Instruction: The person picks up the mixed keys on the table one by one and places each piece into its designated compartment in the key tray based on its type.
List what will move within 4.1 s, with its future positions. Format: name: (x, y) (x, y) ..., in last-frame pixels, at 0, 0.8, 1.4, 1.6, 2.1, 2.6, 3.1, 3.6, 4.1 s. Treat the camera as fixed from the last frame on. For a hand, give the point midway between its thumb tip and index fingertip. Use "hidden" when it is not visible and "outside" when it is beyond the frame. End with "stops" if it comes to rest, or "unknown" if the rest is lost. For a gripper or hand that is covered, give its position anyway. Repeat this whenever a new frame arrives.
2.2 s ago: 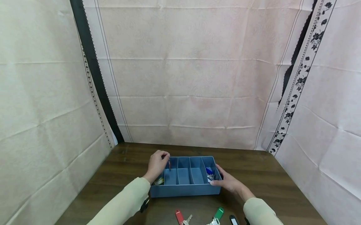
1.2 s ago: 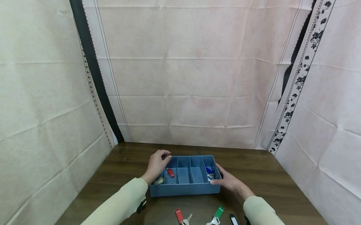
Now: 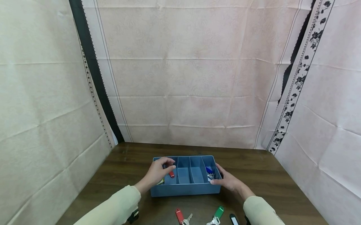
left hand: (174, 165) (176, 174) (178, 187) (179, 193) (181, 207) (182, 217) (182, 221) (181, 221) (178, 219)

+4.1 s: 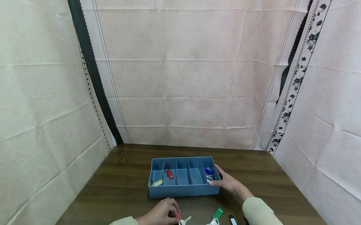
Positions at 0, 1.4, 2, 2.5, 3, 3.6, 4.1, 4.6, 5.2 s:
key with red tag: (181, 218) (175, 181) (169, 166) (168, 165) (168, 173) stops
left hand: (177, 220) (175, 178) (168, 160) (168, 158) (166, 157) (160, 161) (159, 171) (156, 175) (155, 174)

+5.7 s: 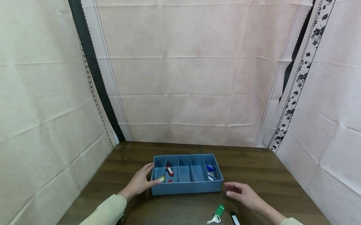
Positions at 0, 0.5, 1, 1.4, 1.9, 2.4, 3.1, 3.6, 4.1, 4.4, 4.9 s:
key with black tag: hidden hidden hidden hidden (216, 215) (217, 210) (207, 181) (197, 167) (194, 160) (190, 160) (183, 173)
right hand: (224, 188) (220, 217) (216, 222) outside (216, 223) (215, 203) (205, 172) (197, 160) (193, 154) (189, 152) (185, 152)

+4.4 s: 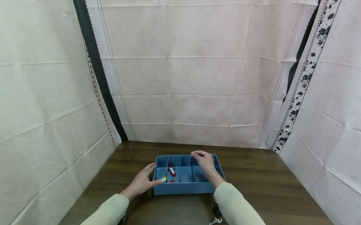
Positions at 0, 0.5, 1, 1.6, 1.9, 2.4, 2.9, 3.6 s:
key with black tag: (192, 161) (185, 174) stops
right hand: (191, 153) (187, 152) (192, 152) (200, 154) (204, 155) (214, 160) (226, 175) (240, 198)

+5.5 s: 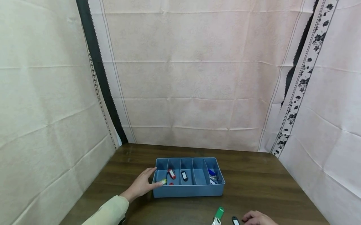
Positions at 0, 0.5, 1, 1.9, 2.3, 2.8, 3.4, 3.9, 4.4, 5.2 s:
key with black tag: (236, 221) (232, 220) (231, 219) (230, 219) (233, 213) (225, 191) (211, 177) (202, 168) (194, 166) (189, 182)
right hand: outside outside outside (233, 224) (230, 209) (221, 185) (208, 170) (199, 162) (191, 158) (185, 158)

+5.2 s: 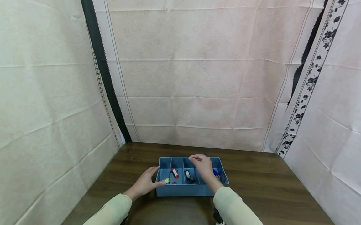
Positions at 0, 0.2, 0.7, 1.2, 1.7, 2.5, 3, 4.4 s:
right hand: (189, 157) (190, 157) (198, 158) (206, 162) (218, 168) (227, 195) (225, 209) (219, 219)

